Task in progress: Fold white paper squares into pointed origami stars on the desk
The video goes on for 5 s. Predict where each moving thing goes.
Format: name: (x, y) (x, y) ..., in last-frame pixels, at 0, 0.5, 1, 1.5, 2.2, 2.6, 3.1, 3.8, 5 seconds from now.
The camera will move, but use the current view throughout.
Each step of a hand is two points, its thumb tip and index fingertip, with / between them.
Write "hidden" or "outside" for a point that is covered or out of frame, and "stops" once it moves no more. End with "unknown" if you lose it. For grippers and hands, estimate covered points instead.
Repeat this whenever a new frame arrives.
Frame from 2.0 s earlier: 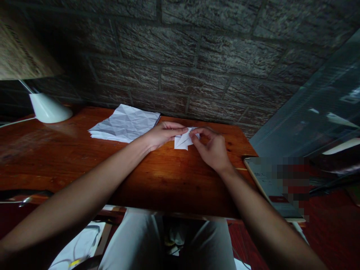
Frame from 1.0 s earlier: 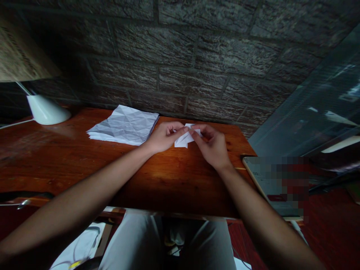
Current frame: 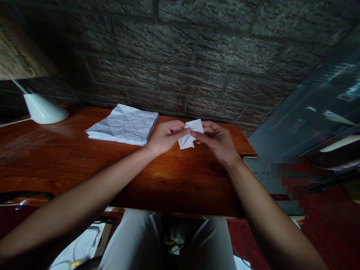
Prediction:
folded white origami paper: (190, 133) (190, 135) (191, 134) (195, 133) (197, 132) (198, 130) stops
left hand: (195, 130)/(189, 134) (194, 130)/(189, 135) (194, 127)/(188, 134) (195, 133)/(195, 135) (196, 140)/(196, 132) (195, 134)/(193, 127) (195, 132)/(191, 127) (193, 131)/(188, 127) (193, 136)/(191, 128)
right hand: (190, 134)/(192, 126) (189, 136)/(192, 128) (191, 132)/(191, 126) (195, 127)/(197, 124) (194, 127)/(197, 127) (197, 124)/(200, 124) stops

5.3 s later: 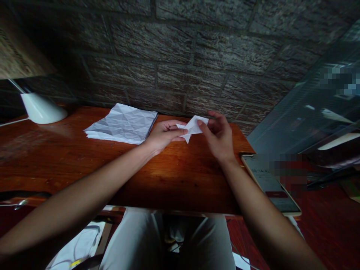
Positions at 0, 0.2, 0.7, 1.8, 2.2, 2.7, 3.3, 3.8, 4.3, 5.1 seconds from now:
folded white origami paper: (193, 127) (188, 123) (191, 125) (189, 127) (188, 127) (192, 125) (187, 122) (183, 124) (184, 125) (186, 122)
left hand: (190, 131)/(187, 125) (186, 127)/(183, 122) (190, 132)/(183, 129) (191, 124)/(184, 131) (190, 123)/(182, 132) (192, 136)/(191, 128) (189, 133)/(186, 126) (187, 132)/(185, 127) (189, 134)/(189, 128) (192, 140)/(189, 133)
right hand: (197, 121)/(205, 114) (196, 122)/(207, 114) (190, 128)/(191, 131) (186, 129)/(190, 135) (182, 133)/(186, 131) (188, 131)/(190, 128) (184, 140)/(186, 128) (183, 142)/(184, 129) (186, 135)/(188, 129) (187, 136)/(189, 131)

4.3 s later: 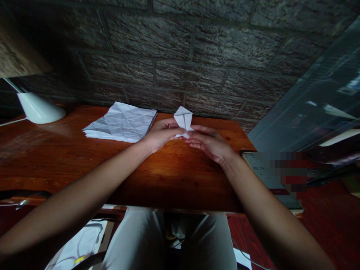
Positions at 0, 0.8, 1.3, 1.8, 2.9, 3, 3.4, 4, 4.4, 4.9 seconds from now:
folded white origami paper: (184, 122) (185, 120) (181, 118) (179, 121) (181, 140) (184, 144) (184, 143) (183, 143) stops
left hand: (189, 132)/(189, 125) (192, 138)/(189, 131) (192, 132)/(186, 127) (189, 129)/(186, 129) (191, 135)/(189, 131) (190, 133)/(189, 132) (189, 132)/(188, 133) (190, 132)/(189, 133) stops

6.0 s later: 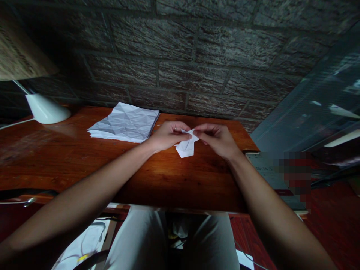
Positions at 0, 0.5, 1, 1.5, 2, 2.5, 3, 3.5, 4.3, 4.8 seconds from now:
folded white origami paper: (187, 144) (186, 135) (188, 134) (189, 135) (189, 134) (190, 131) (190, 131) (191, 130) (192, 129) (193, 127)
left hand: (193, 138)/(192, 135) (189, 127)/(186, 124) (192, 131)/(190, 128) (192, 135)/(190, 129) (191, 134)/(190, 122) (190, 132)/(186, 123) (190, 130)/(185, 119) (190, 130)/(183, 120) (189, 131)/(183, 119) (192, 132)/(186, 122)
right hand: (192, 133)/(191, 133) (187, 135)/(188, 125) (186, 137)/(187, 129) (185, 139)/(186, 138) (187, 137)/(187, 136) (189, 132)/(188, 132) (188, 133)/(187, 133) (189, 130)/(188, 133) (191, 128)/(191, 130) (192, 126)/(192, 129)

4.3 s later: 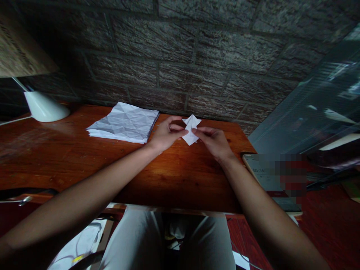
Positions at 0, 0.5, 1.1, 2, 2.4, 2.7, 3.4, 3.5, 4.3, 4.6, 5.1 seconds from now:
left hand: (188, 132)/(183, 120) (191, 133)/(185, 123) (192, 127)/(189, 130) (192, 128)/(187, 129) (192, 130)/(188, 130) stops

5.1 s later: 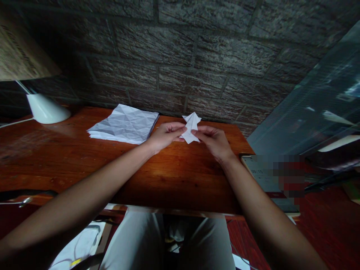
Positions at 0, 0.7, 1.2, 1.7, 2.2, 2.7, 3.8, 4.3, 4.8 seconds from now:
folded white origami paper: (191, 128) (187, 124) (188, 123) (189, 124) (189, 121) (188, 120) (186, 119) (186, 120) (191, 125)
left hand: (190, 130)/(190, 130) (188, 128)/(185, 126) (185, 128)/(185, 124) (185, 127)/(185, 123) (187, 128)/(187, 121) (186, 126)/(185, 120) (185, 125)/(182, 122) (186, 126)/(181, 126) (188, 130)/(184, 128)
right hand: (190, 132)/(190, 130) (185, 143)/(186, 132) (186, 137)/(186, 130) (186, 136)/(186, 130) (187, 136)/(187, 129) (188, 136)/(190, 125) (189, 135)/(190, 126) (194, 129)/(193, 126) (194, 130)/(194, 131)

